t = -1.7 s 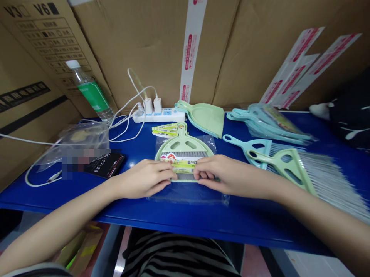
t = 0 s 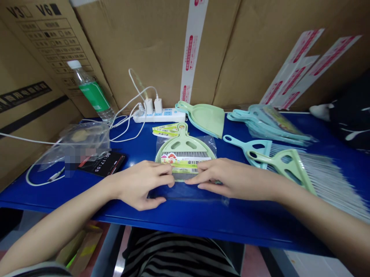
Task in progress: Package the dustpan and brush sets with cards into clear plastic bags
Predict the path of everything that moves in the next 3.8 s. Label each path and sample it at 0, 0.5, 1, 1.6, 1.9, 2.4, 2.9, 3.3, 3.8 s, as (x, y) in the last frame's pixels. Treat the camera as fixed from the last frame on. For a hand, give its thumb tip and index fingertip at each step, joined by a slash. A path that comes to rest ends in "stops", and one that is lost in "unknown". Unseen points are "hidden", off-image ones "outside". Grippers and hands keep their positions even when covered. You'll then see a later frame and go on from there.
left hand: (163, 198)/(169, 191) (164, 194)/(160, 199) (169, 171)/(163, 178) (168, 174)/(163, 181) (168, 174)/(164, 180) (170, 185)/(164, 190) (170, 181)/(164, 187) (170, 179)/(170, 181) (167, 169)/(172, 169)
right hand: (198, 186)/(183, 187) (193, 197)/(182, 185) (200, 197)/(184, 187) (201, 179)/(199, 186) (203, 176)/(208, 187) (210, 187)/(214, 199) (209, 180)/(215, 190) (208, 177)/(213, 185) (209, 173)/(208, 175)

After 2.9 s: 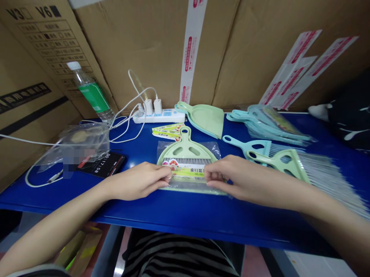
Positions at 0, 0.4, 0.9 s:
left hand: (170, 182)/(164, 188) (169, 180)/(170, 182) (166, 170)/(172, 170)
right hand: (209, 181)/(215, 191) (208, 177)/(212, 185) (209, 174)/(208, 176)

